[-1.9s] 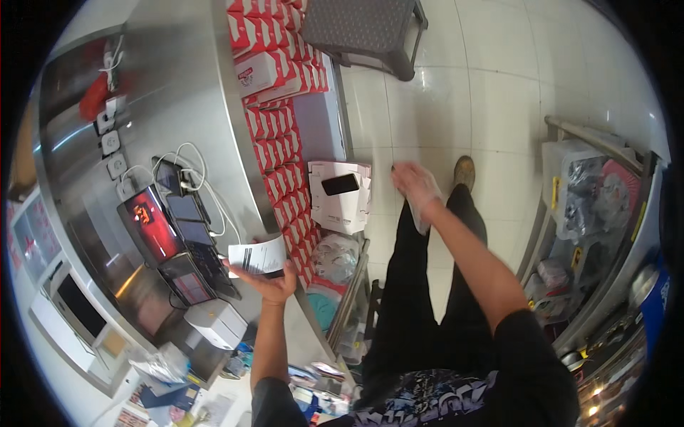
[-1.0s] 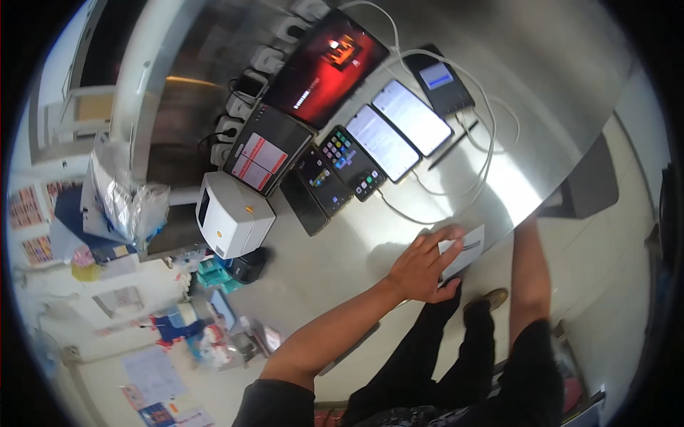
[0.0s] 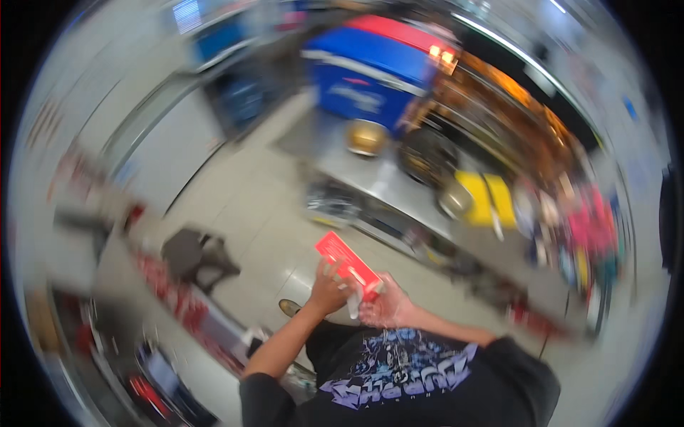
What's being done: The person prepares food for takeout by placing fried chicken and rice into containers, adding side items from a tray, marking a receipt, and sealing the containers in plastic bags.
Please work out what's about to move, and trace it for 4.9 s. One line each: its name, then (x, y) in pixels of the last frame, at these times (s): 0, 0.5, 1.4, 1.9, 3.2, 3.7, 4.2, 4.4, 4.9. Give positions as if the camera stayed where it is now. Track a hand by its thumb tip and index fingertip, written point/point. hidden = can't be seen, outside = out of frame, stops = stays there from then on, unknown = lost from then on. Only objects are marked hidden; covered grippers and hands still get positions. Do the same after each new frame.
white paper receipt: (352, 302) (470, 236) (508, 177) (515, 141) hidden hidden hidden hidden (400, 18)
red takeout box with white inside: (348, 264) (491, 261) (530, 242) stops
blue cooler lid: (369, 56) (369, 56) (369, 56) (369, 56) (403, 42) (419, 43) (435, 45) (416, 31) (402, 42)
wrapped white rice portion: hidden hidden hidden hidden (393, 113) (393, 113) (390, 114) (397, 106) (491, 99)
left hand: (352, 285)/(356, 278) (483, 264)/(477, 246) (507, 194)/(508, 164) (524, 160)/(509, 125) (426, 33)/(415, 1) unknown
right hand: (379, 268)/(358, 291) (481, 289)/(490, 274) (536, 247)/(541, 243) (537, 186)/(534, 180) (431, 89)/(429, 86) (386, 109)/(389, 112) (379, 121)/(385, 119) (380, 111)/(386, 109) (471, 124)/(461, 121)

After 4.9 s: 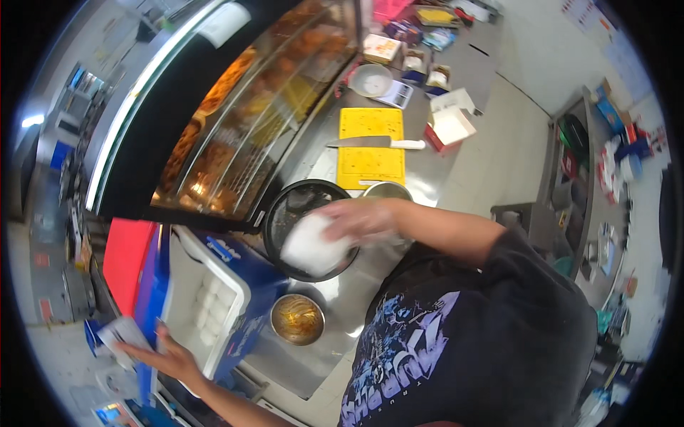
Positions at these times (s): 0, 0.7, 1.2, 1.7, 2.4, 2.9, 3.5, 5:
white paper receipt: (124, 339) (256, 351) (274, 253) (329, 235) (327, 227) (343, 255) (341, 249) (345, 242)
blue cooler lid: (153, 310) (187, 303) stops
wrapped white rice portion: (313, 243) (455, 111) hidden hidden hidden hidden (443, 133) (443, 133)
sliding glass warmer door: (305, 69) (305, 69) (305, 69) (308, 50) (280, 68) (252, 125) stops
left hand: (157, 325)/(117, 343) (281, 326)/(246, 356) (279, 246)/(252, 256) (336, 227)/(308, 240) (336, 220)/(306, 229) (356, 244)/(327, 256) (353, 238)/(325, 253) (358, 234)/(329, 245)
right hand: (324, 241)/(300, 238) (453, 108)/(457, 98) (428, 80)/(427, 75) (348, 28)/(346, 18) (327, 43)/(322, 38) (324, 36)/(321, 32) (311, 33)/(311, 36) (310, 38)/(310, 32)

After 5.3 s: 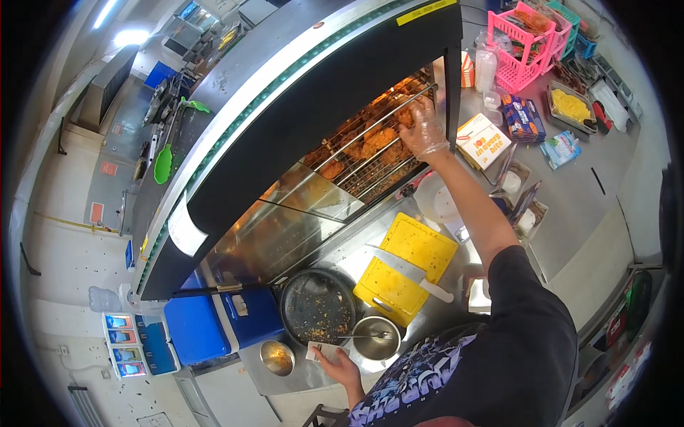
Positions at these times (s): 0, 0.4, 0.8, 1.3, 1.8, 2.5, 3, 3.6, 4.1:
white paper receipt: (324, 352) (321, 349) (321, 351) (336, 339) (350, 341) (367, 335) (442, 305) (454, 281) (457, 305)
red takeout box with white inside: (478, 295) (478, 295) (478, 295) (478, 295) (478, 295) (478, 295) (492, 289) stops
fried chicken piece: (406, 116) (409, 114) (433, 169) (485, 238) (514, 306) (508, 282) (553, 193) stops
left hand: (339, 351)/(313, 348) (337, 349)/(310, 345) (337, 350)/(310, 345) (350, 340)/(324, 331) (362, 341)/(336, 332) (380, 338)/(356, 325) (458, 321)/(439, 293) (471, 299)/(453, 271) (476, 305)/(447, 299)
right hand: (401, 124)/(409, 101) (411, 120)/(415, 104) (453, 169)/(440, 159) (488, 255)/(476, 249) (512, 319)/(505, 309) (498, 298)/(514, 281) (510, 297)/(519, 285) (515, 278)/(518, 281) (541, 228)/(540, 208)

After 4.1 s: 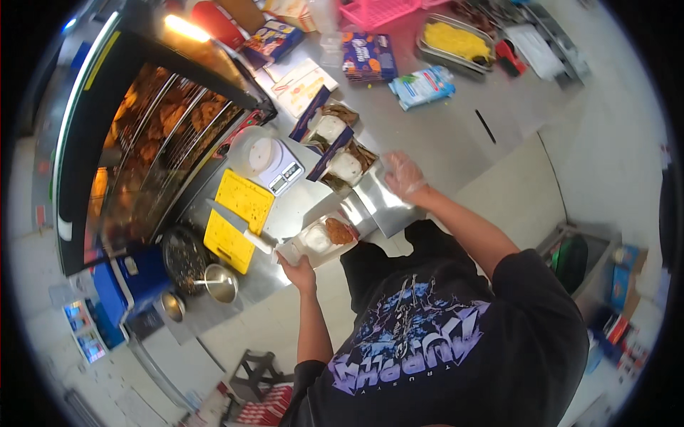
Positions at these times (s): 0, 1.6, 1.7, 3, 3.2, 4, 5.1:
white paper receipt: (286, 253) (348, 161) (358, 157) (429, 109) (424, 114) (424, 136) (398, 182)
red takeout box with white inside: (324, 236) (372, 149) stops
black serving spoon: hidden (487, 61) (487, 61) (474, 61) (470, 57) (475, 52) (497, 90)
left hand: (307, 255)/(279, 247) (370, 181)/(319, 157) (384, 173)/(328, 148) (454, 120)/(397, 102) (450, 125)/(393, 109) (447, 143)/(395, 134) (431, 176)/(389, 182)
right hand: (385, 176)/(384, 153) (499, 71)/(493, 62) (495, 66)/(489, 58) (478, 66)/(461, 58) (473, 64)/(458, 51) (478, 55)/(476, 52) (485, 90)/(492, 104)

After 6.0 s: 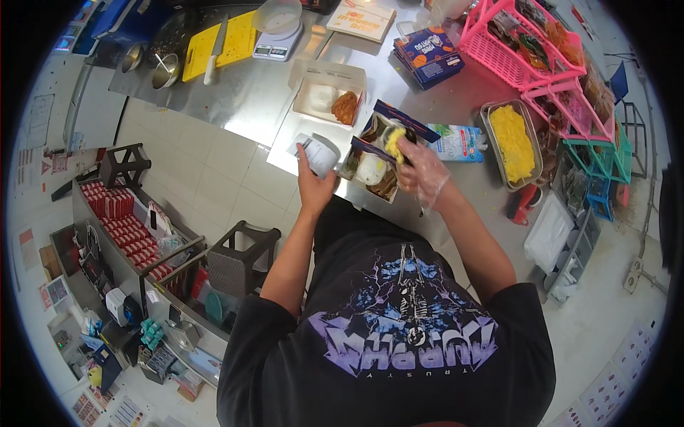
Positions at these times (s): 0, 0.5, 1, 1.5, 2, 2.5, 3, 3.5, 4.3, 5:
white paper receipt: (318, 154) (285, 118) (277, 126) (275, 171) (261, 201) (261, 198) (258, 189) (256, 208) (241, 175) (245, 172)
black serving spoon: (401, 144) (316, 104) (385, 92) (517, 165) (503, 164) (506, 166) (508, 155) (322, 89) (494, 143) (508, 174)
scoop of scrambled egg: (394, 142) (310, 107) stops
left hand: (331, 168)/(298, 143) (302, 120)/(265, 116) (293, 134)/(260, 125) (287, 178)/(258, 167) (275, 205)/(244, 197) (274, 202)/(243, 194) (273, 194)/(243, 185) (272, 209)/(241, 209) (255, 177)/(228, 173) (260, 179)/(233, 167)
right hand: (400, 135)/(404, 157) (321, 114)/(322, 95) (388, 100)/(390, 107) (516, 176)/(524, 166) (507, 177)/(509, 165) (508, 171)/(508, 174) (507, 159)/(502, 164) (337, 107)/(338, 90) (491, 152)/(496, 155) (508, 183)/(514, 179)

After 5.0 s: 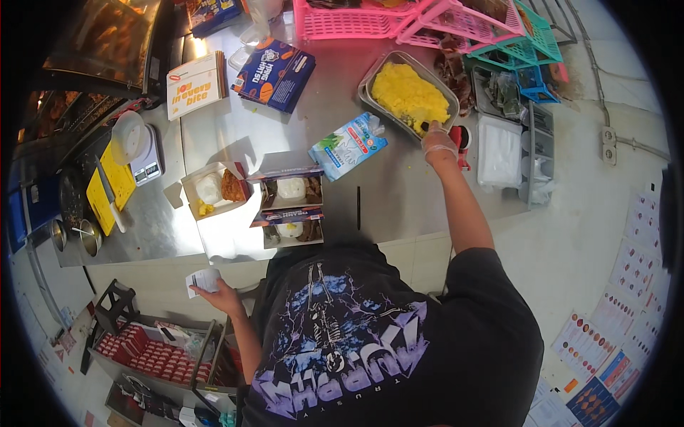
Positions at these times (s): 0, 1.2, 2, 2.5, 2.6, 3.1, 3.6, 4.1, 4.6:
black serving spoon: (426, 127) (437, 126) (427, 117) (445, 124) (439, 125) (433, 123) (425, 119) (423, 121) (437, 125)
right hand: (431, 137)/(435, 128) (428, 130)/(443, 129) (420, 122)/(438, 127) (436, 121)/(438, 142) (434, 123)/(441, 138) (435, 131)/(436, 125) (428, 129)/(429, 123) (419, 128)/(433, 122) (437, 119)/(434, 131)

